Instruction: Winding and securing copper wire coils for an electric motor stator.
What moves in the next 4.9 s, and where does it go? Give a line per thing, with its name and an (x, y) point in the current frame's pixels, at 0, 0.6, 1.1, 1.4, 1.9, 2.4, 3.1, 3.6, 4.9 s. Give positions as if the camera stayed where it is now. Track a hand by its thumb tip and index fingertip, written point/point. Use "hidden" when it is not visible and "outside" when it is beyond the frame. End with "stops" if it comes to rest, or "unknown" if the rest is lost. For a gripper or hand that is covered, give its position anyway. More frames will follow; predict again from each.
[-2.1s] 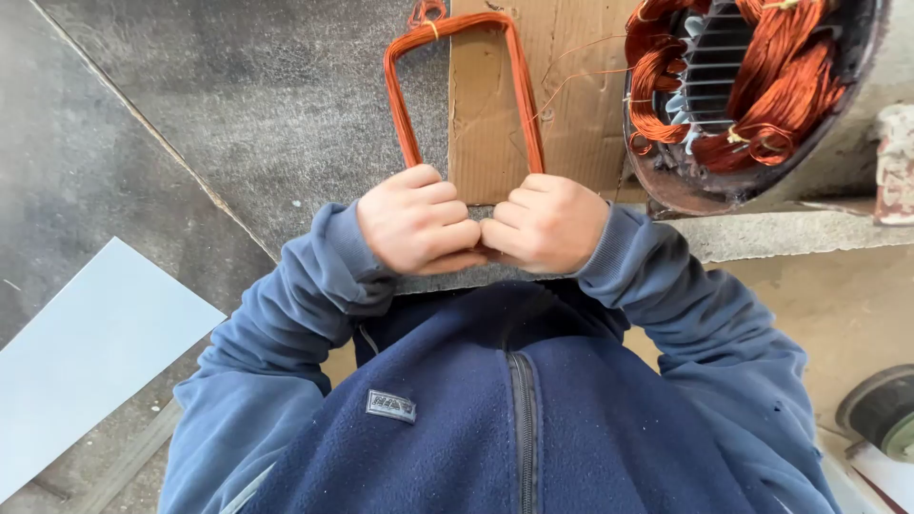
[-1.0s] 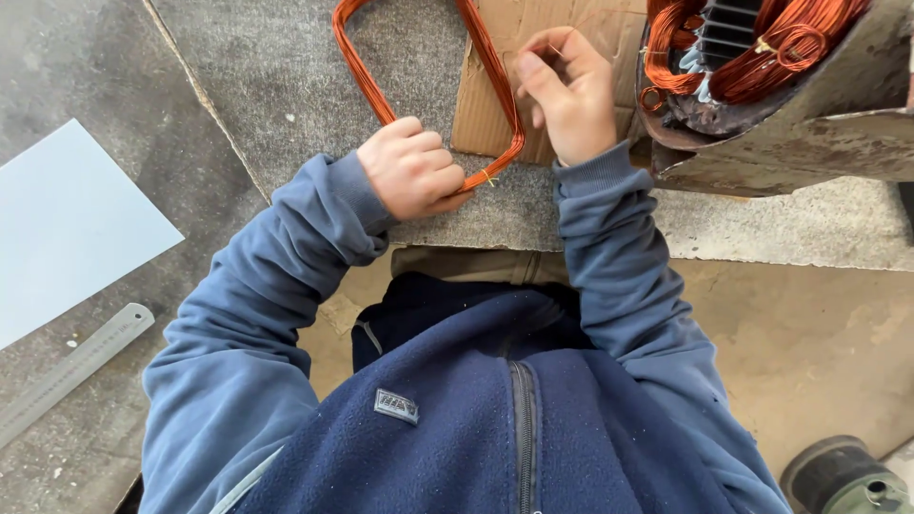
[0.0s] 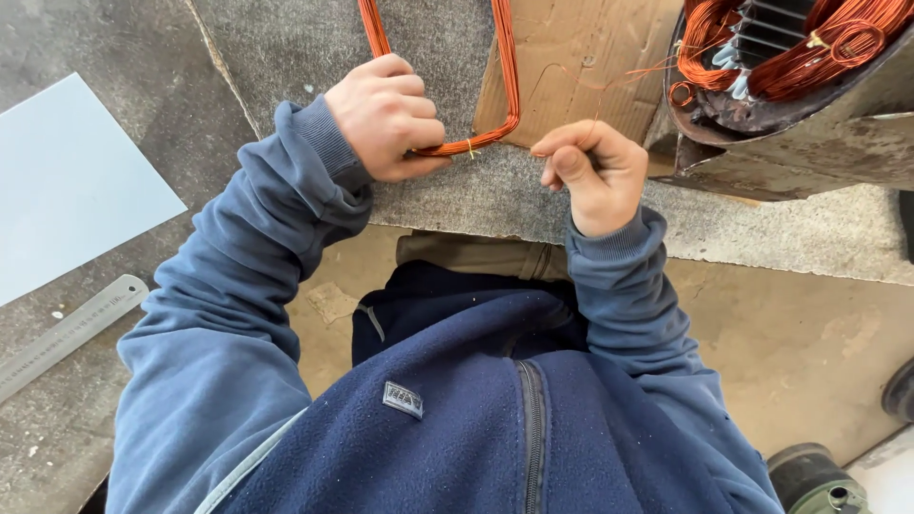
copper wire coil with yellow ties: (443, 50) (437, 47) (432, 44) (433, 42) (433, 30) (424, 30) (518, 172) (478, 185) (558, 99)
left hand: (443, 163)/(413, 141) (443, 158)/(413, 139) (440, 151)/(410, 133) (440, 154)/(410, 134) (446, 154)/(422, 131) (444, 179)/(391, 147) (479, 235)/(454, 246) (474, 198)/(465, 210) (564, 116)/(552, 102)
right hand: (558, 143)/(545, 142) (506, 140)/(509, 128) (493, 141)/(513, 98) (508, 137)/(509, 138) (496, 133)/(503, 117) (488, 146)/(492, 133) (548, 209)/(529, 170) (502, 183)/(504, 155) (600, 98)/(587, 89)

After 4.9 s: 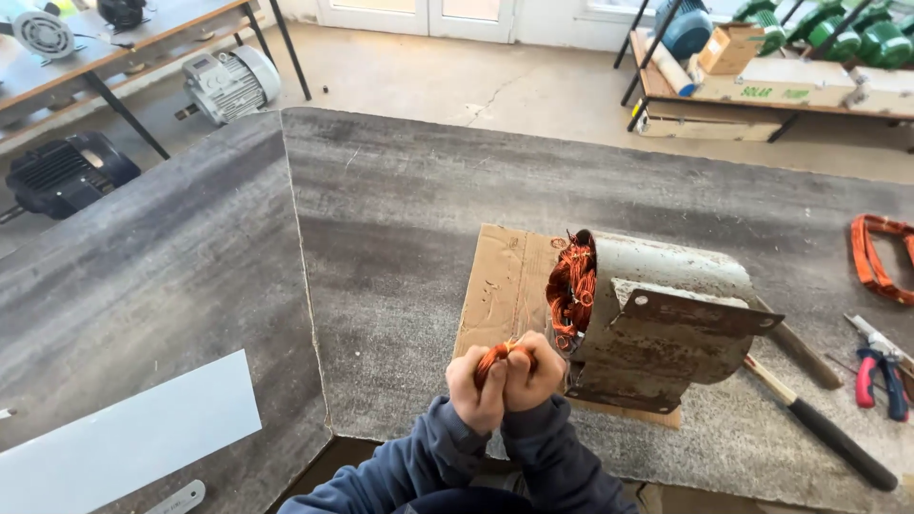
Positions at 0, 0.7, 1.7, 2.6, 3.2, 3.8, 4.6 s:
copper wire coil with yellow ties: (501, 357) (509, 353) (502, 366) (498, 349) (483, 327) (471, 326) (450, 311)
left hand: (507, 365)/(501, 361) (497, 333)/(487, 335) (494, 363)/(494, 382) (472, 364)/(497, 379) (429, 313)/(462, 339) (441, 343)/(460, 381) (434, 337)/(461, 372)
right hand: (513, 349)/(519, 352) (520, 372)/(499, 376) (504, 370)/(494, 371) (539, 341)/(515, 352) (525, 390)/(499, 379) (504, 381)/(495, 358) (499, 371)/(481, 351)

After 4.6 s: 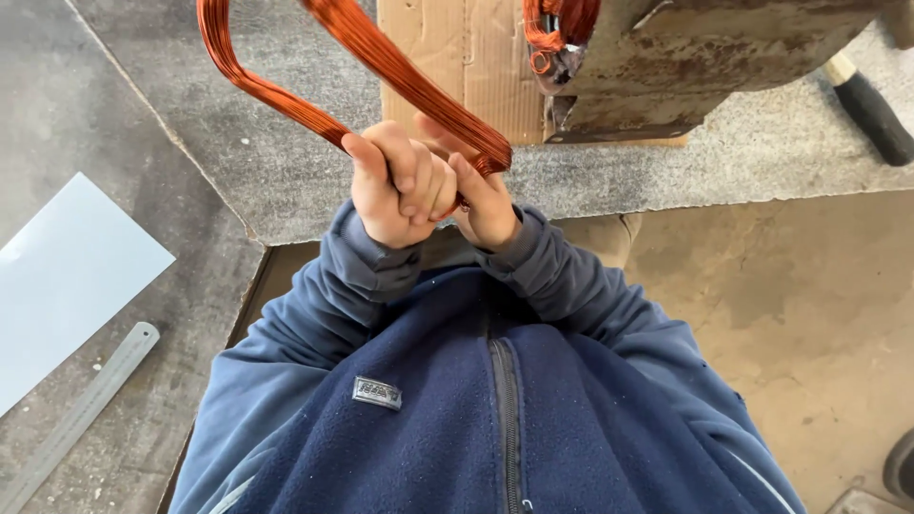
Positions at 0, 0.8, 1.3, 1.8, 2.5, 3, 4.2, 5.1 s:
copper wire coil with yellow ties: (364, 79) (417, 124) (433, 138) (432, 108) (465, 169) (469, 180) (469, 241) (517, 175)
left hand: (345, 144)/(403, 185) (365, 109)/(418, 129) (435, 136)/(445, 168) (391, 161)/(410, 193) (380, 190)/(428, 216) (446, 216)/(458, 228) (433, 294)/(453, 278) (474, 250)/(470, 248)
right hand: (460, 156)/(431, 125) (461, 144)/(457, 116) (498, 184)/(456, 186) (539, 168)/(494, 199) (577, 183)/(521, 224) (541, 194)/(494, 228) (545, 283)/(531, 273) (607, 177)/(574, 216)

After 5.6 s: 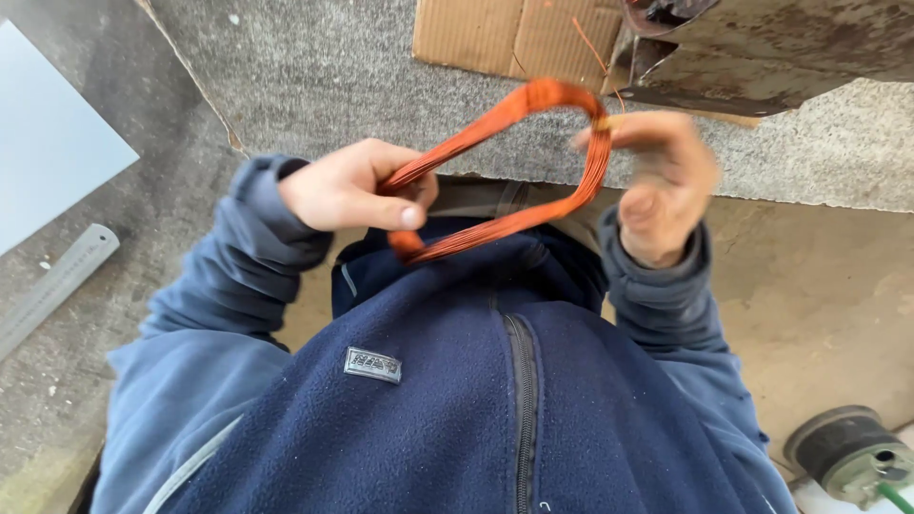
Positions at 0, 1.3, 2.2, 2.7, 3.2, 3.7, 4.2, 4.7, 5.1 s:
copper wire coil with yellow ties: (500, 168) (453, 168) (474, 193) (490, 219) (520, 237) (520, 230) (530, 220) (595, 255) (598, 264)
left hand: (419, 214)/(413, 209) (400, 191)/(434, 136) (392, 194)/(395, 171) (385, 282)/(371, 250) (390, 277)/(385, 241) (403, 273)/(423, 231) (465, 251)/(456, 217) (510, 270)/(495, 231) (503, 285)/(472, 244)
right hand: (641, 207)/(619, 132) (529, 186)/(532, 120) (560, 280)/(556, 144) (581, 253)/(575, 230) (612, 255)/(620, 244) (596, 278)/(597, 248) (571, 286)/(585, 230) (632, 325)/(641, 295) (665, 341)/(664, 313)

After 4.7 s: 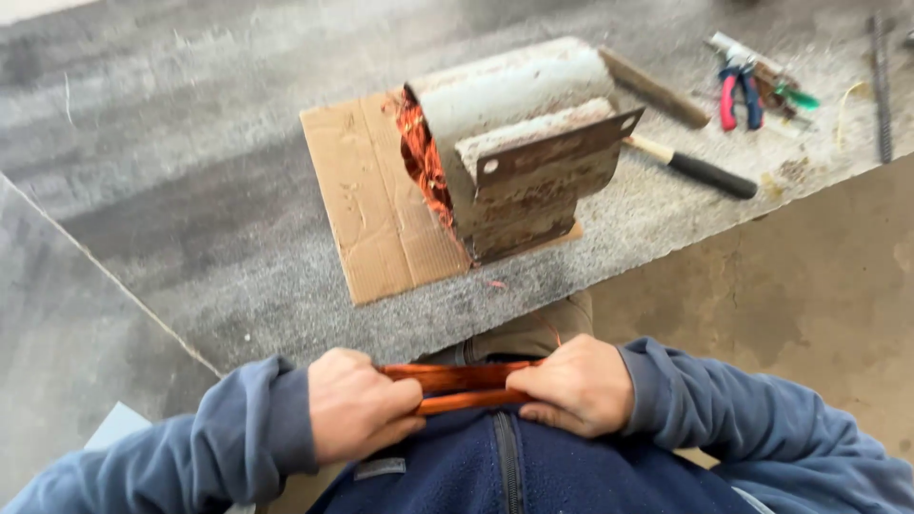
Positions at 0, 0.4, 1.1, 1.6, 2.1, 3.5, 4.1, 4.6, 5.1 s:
copper wire coil with yellow ties: (464, 388) (451, 390) (465, 302) (442, 336) (438, 350) (361, 384) (394, 386) (383, 394) (377, 407)
left hand: (417, 430)/(393, 412) (403, 439)/(370, 425) (371, 385)/(391, 376) (392, 366)/(406, 347) (401, 402)/(410, 378) (335, 431)/(346, 395) (382, 402)/(379, 380) (382, 417)/(380, 391) (392, 443)/(385, 418)
right hand: (527, 417)/(520, 394) (535, 411)/(525, 394) (568, 303)/(538, 322) (513, 336)/(493, 312) (474, 401)/(469, 372) (418, 384)/(385, 382) (461, 405)/(474, 371) (456, 412)/(439, 363) (436, 413)/(435, 398)

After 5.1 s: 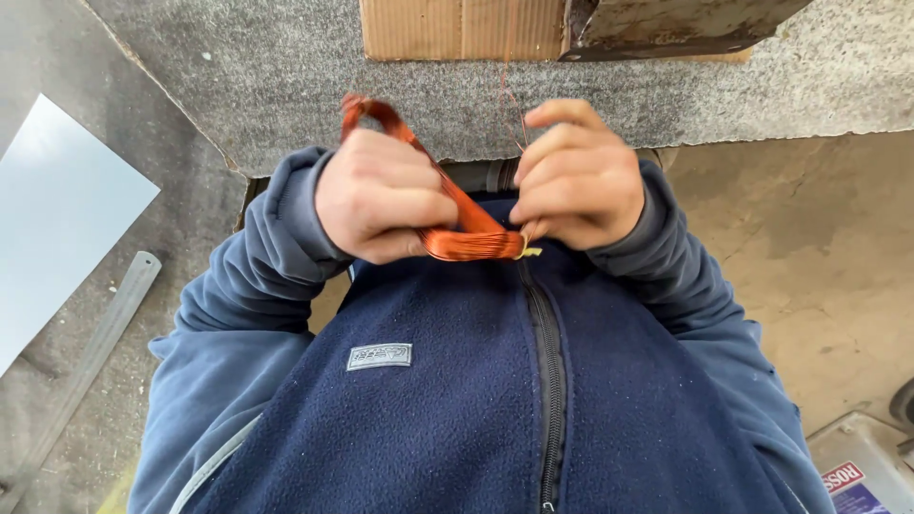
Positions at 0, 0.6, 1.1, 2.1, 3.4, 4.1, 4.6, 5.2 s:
copper wire coil with yellow ties: (440, 193) (424, 202) (453, 168) (473, 166) (452, 177) (426, 182) (417, 180) (428, 192)
left hand: (447, 247)/(448, 214) (439, 226)/(439, 194) (415, 172)/(417, 136) (484, 202)/(501, 145) (486, 225)/(500, 179) (495, 236)/(482, 197) (497, 243)/(473, 209) (496, 249)/(476, 213)
right hand: (517, 236)/(520, 213) (496, 261)/(492, 210) (561, 225)/(550, 205) (575, 180)/(587, 140) (535, 198)/(538, 162) (537, 204)/(537, 187) (530, 217)/(535, 194) (522, 225)/(551, 196)

